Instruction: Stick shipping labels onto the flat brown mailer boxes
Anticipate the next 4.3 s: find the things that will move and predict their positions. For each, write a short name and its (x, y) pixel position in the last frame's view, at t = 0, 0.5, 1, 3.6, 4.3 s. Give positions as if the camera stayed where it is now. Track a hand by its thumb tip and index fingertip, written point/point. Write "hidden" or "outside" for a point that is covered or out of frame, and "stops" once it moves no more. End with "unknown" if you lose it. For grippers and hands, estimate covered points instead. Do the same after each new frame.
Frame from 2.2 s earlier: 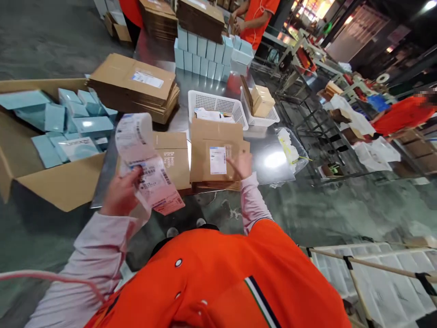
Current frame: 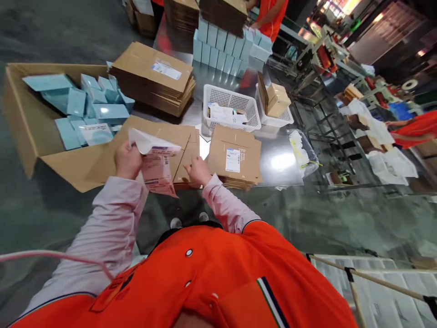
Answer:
strip of shipping labels on backing paper: hidden hidden (155, 174) hidden (159, 206)
flat brown mailer box: (164, 144) (156, 153) (233, 151) hidden hidden
flat brown mailer box: hidden (192, 154) (192, 154) (227, 146) (228, 155)
right hand: (184, 166)/(189, 159) (172, 167)/(180, 166) (240, 158)/(250, 150) (242, 146)/(245, 143) (159, 172)/(161, 172)

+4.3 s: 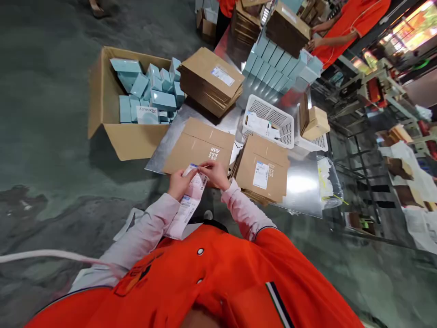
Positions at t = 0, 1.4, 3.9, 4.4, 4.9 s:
flat brown mailer box: (200, 149) (249, 148) hidden hidden hidden
flat brown mailer box: hidden (206, 154) (266, 165) (270, 169) (270, 169)
white shipping label: hidden hidden hidden (200, 187) (199, 174)
right hand: (196, 165)/(198, 165) (272, 169)/(279, 164) (277, 175)/(287, 171) (199, 184)/(202, 175) (200, 160)/(200, 159)

